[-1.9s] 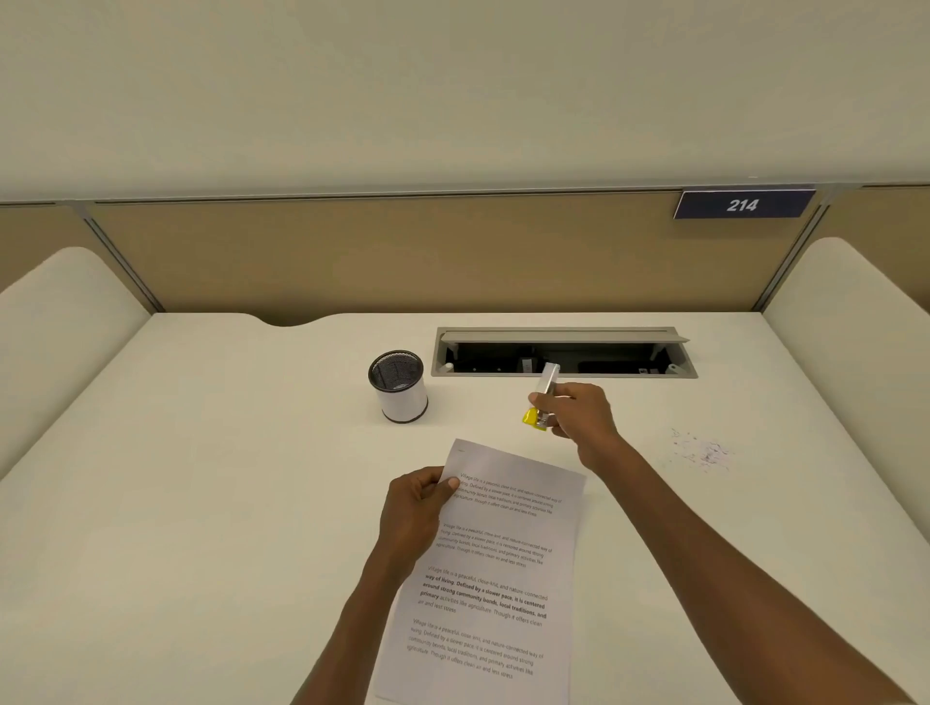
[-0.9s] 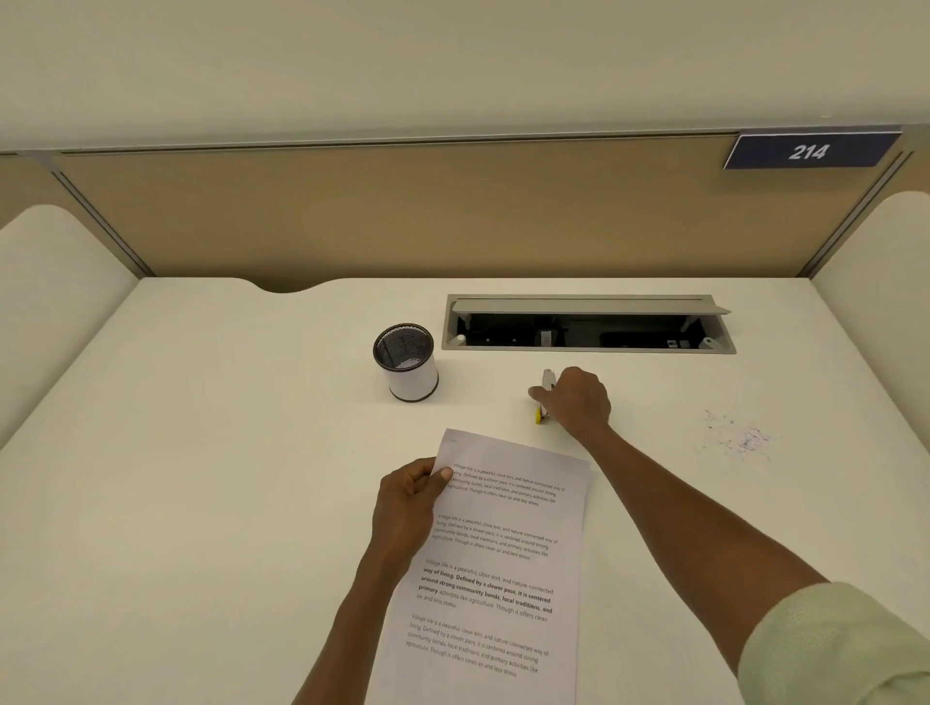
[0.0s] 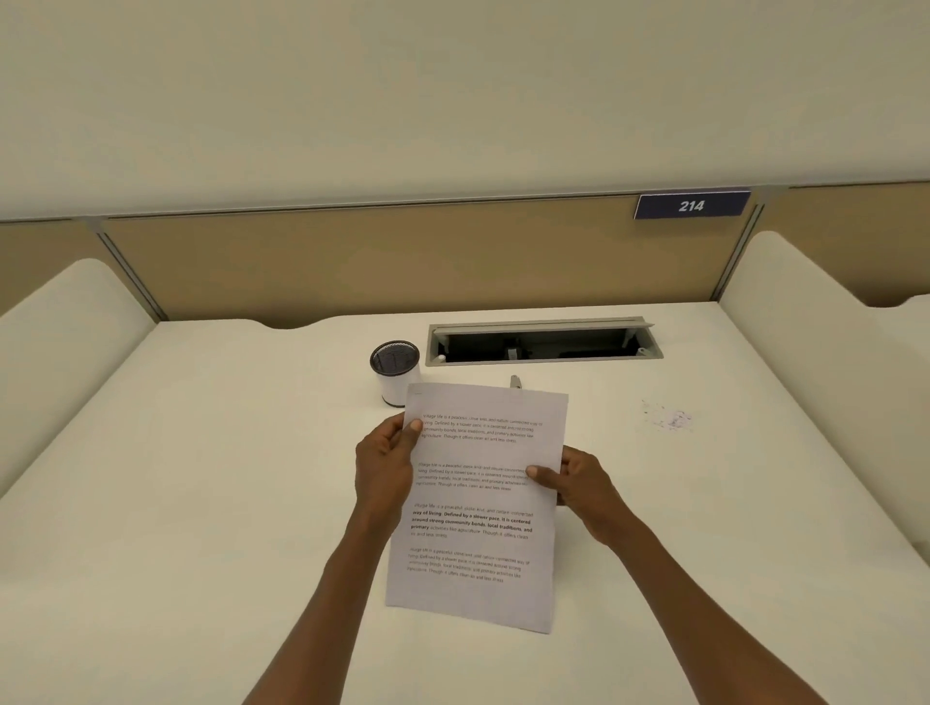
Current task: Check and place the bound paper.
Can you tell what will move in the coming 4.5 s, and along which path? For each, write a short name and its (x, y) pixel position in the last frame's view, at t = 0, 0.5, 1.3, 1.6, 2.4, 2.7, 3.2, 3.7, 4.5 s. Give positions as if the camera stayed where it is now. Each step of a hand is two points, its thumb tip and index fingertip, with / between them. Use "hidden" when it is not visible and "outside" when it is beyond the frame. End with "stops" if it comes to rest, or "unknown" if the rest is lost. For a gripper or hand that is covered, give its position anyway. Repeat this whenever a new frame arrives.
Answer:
stapled printed paper sheets: (478, 501) (515, 450) (520, 442) (503, 444) (462, 441) (487, 429) (480, 428) (483, 439) (468, 455)
left hand: (418, 423)/(428, 419) (435, 432)/(448, 424) (424, 425)/(442, 418) (433, 423)/(453, 417) (362, 416)/(332, 422) (357, 416)/(369, 407) (350, 420)/(357, 408) (353, 421)/(361, 412) (478, 430)/(492, 408)
right hand: (527, 468)/(526, 454) (575, 393)/(571, 384) (602, 373)/(605, 346) (519, 397)/(570, 352) (539, 369)/(518, 368) (575, 354)/(556, 340) (571, 361)/(556, 346) (568, 366)/(555, 355) (472, 400)/(468, 401)

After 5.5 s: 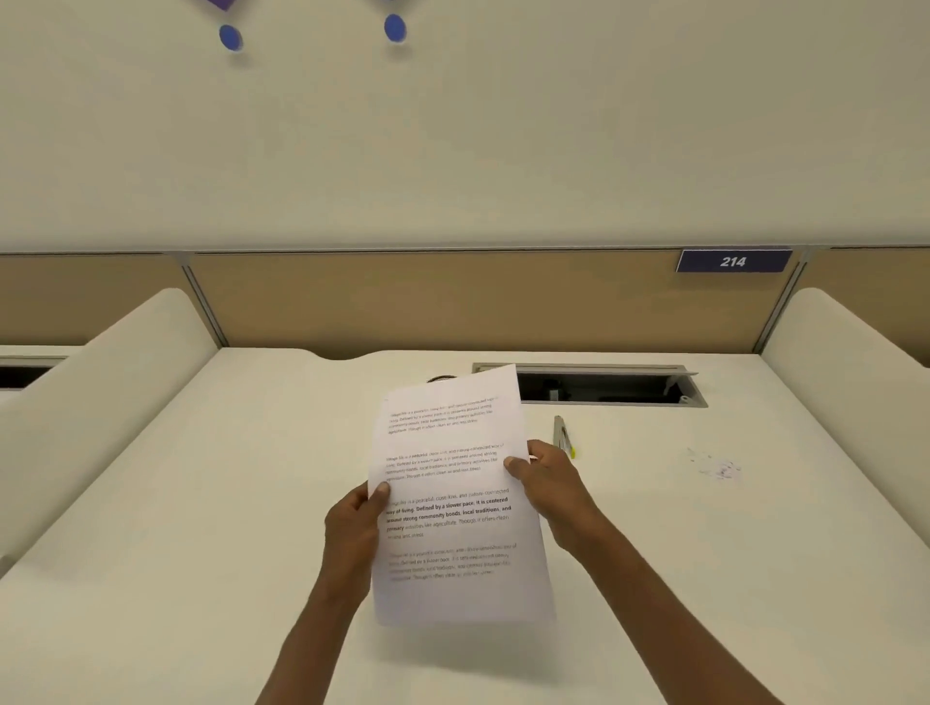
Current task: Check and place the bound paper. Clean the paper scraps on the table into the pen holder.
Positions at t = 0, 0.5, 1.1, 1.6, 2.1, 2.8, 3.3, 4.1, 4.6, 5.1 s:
stapled printed paper sheets: (455, 494) (371, 518) (340, 515) (336, 517) stops
left hand: (387, 489)/(398, 488) (316, 498)/(313, 495) (289, 517)/(282, 503) (287, 515)/(277, 501) (285, 513)/(275, 499) (393, 482)/(383, 463) (491, 514)/(474, 490) (515, 519)/(480, 497) stops
right hand: (512, 463)/(502, 460) (433, 512)/(433, 505) (386, 529)/(402, 487) (380, 532)/(397, 488) (377, 524)/(395, 486) (496, 494)/(494, 502) (675, 511)/(667, 514) (694, 482)/(684, 487) (705, 467)/(695, 492) (574, 440)/(561, 437)

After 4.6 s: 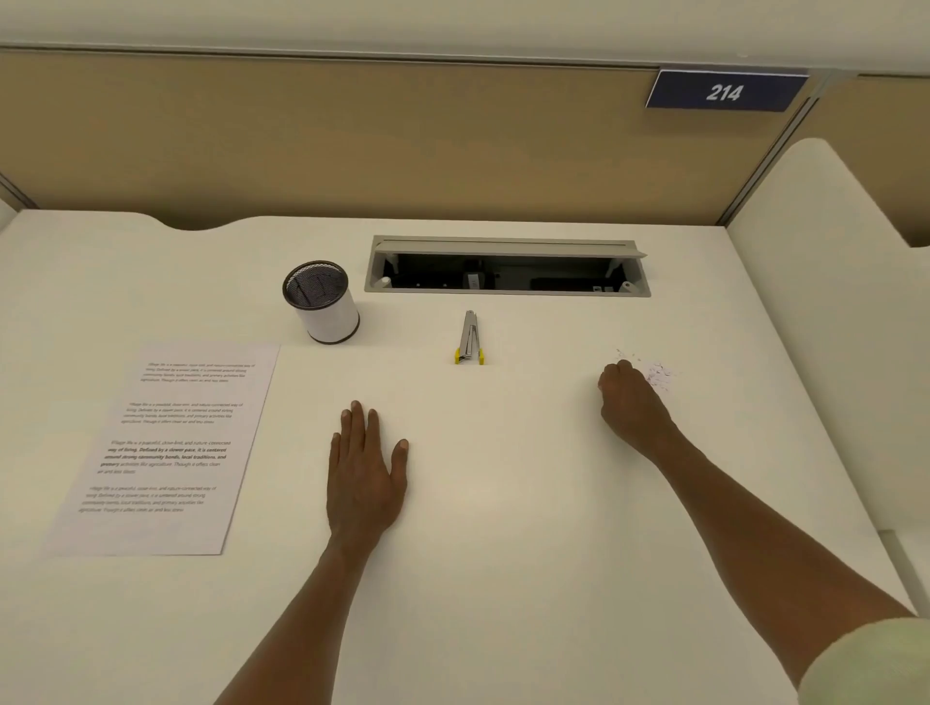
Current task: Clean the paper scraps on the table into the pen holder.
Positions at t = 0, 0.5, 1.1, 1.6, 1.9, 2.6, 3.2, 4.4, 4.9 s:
small paper scraps: (652, 375) (652, 375) (652, 375) (652, 375) (652, 375) (652, 375) (633, 370) (591, 337) (420, 280)
right hand: (631, 378)/(617, 399) (479, 349)/(460, 349) (336, 274)/(330, 284) (338, 274)/(323, 282) (383, 294)/(372, 293) (688, 374)/(678, 357) (647, 382)/(643, 391) (591, 341)/(590, 331) (420, 285)/(414, 276)

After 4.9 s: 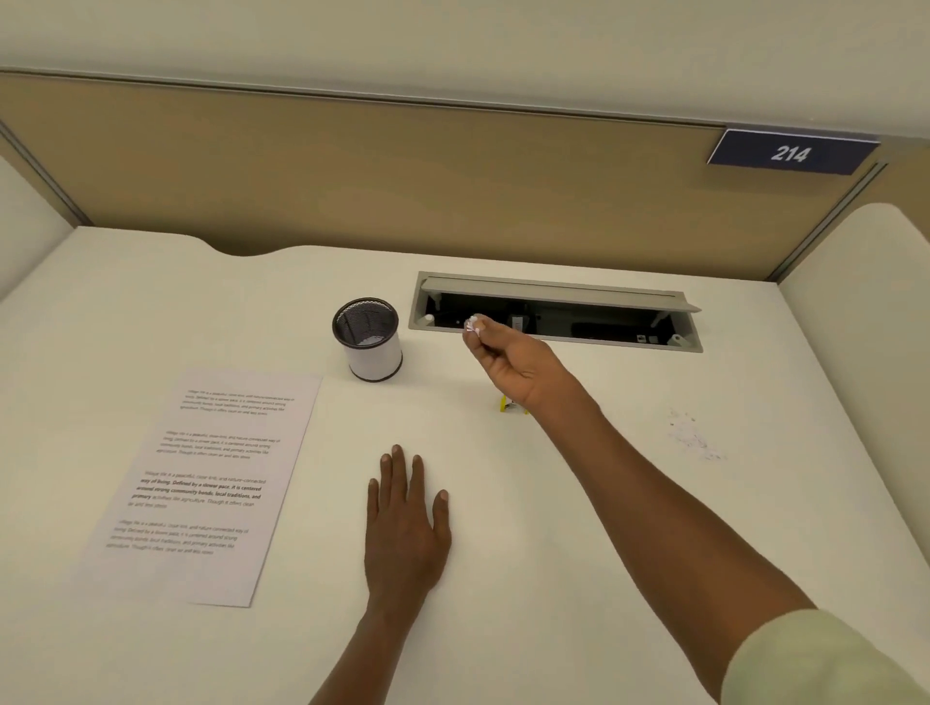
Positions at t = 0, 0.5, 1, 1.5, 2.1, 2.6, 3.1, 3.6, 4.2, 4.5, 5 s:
small paper scraps: (474, 324) (375, 319) (369, 321) (501, 367) (688, 431) (688, 431) (688, 431) (688, 431) (681, 428) (678, 426) (670, 434)
right hand: (475, 331)/(470, 322) (387, 310)/(381, 311) (381, 320)/(368, 319) (378, 314)/(366, 324) (384, 314)/(361, 311) (589, 404)/(587, 387) (683, 417)/(673, 405) (707, 428)/(693, 440) (691, 458)/(663, 450) (700, 444)/(686, 437) (682, 436)/(689, 453)

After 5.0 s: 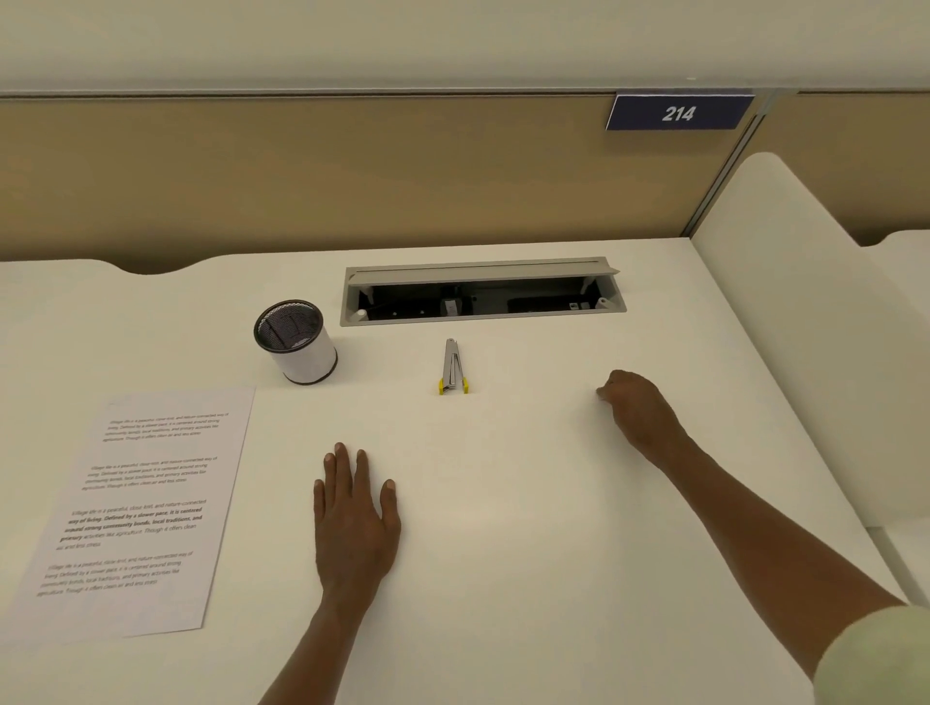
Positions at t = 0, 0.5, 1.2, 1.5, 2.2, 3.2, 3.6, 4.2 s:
small paper scraps: (603, 392) (611, 391) (509, 355) (372, 317) (298, 324) (606, 399) (606, 399) hidden
right hand: (612, 393)/(620, 407) (620, 391)/(613, 383) (509, 358)/(507, 347) (370, 321)/(367, 310) (307, 312)/(288, 320) (315, 300)/(303, 309) (495, 369)/(480, 359) (554, 399)/(590, 374)

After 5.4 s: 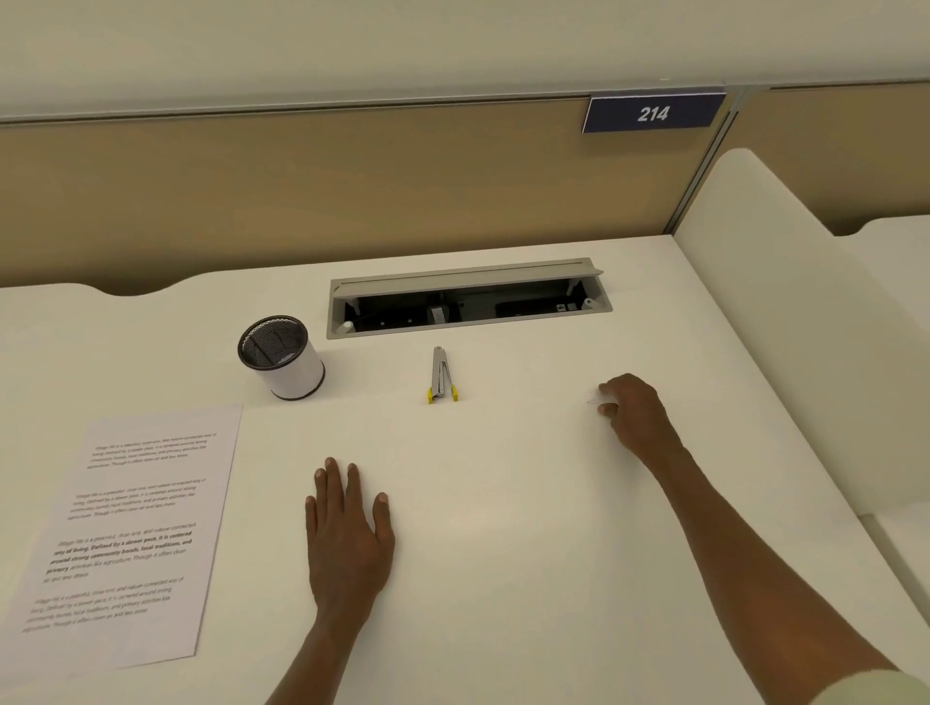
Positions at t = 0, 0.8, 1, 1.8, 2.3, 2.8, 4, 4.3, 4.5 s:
small paper scraps: (600, 398) (602, 400) (609, 399) (497, 366) (327, 327) (272, 335) hidden hidden hidden
right hand: (604, 405)/(603, 401) (617, 404)/(609, 407) (610, 400)/(611, 394) (503, 365)/(498, 360) (335, 327)/(329, 324) (285, 330)/(274, 333) (324, 331)/(318, 326) (459, 406)/(457, 380) (487, 428)/(506, 396)

